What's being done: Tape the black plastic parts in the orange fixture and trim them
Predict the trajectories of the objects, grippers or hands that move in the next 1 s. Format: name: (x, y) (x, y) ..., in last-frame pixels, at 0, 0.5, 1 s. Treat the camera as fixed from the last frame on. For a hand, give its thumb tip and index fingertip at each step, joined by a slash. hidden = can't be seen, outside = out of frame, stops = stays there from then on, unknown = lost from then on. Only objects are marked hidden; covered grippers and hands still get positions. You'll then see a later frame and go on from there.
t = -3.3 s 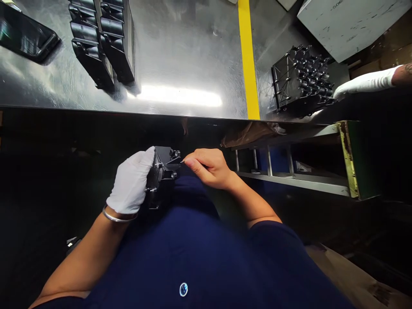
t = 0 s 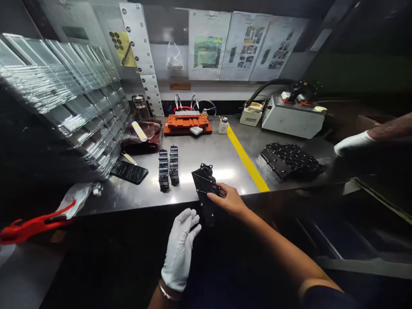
black plastic part: (206, 191) (184, 161) (184, 161)
black plastic part: (275, 161) (275, 161) (252, 169)
right hand: (205, 196)/(206, 190) (208, 155)/(209, 153) (263, 175)/(267, 176)

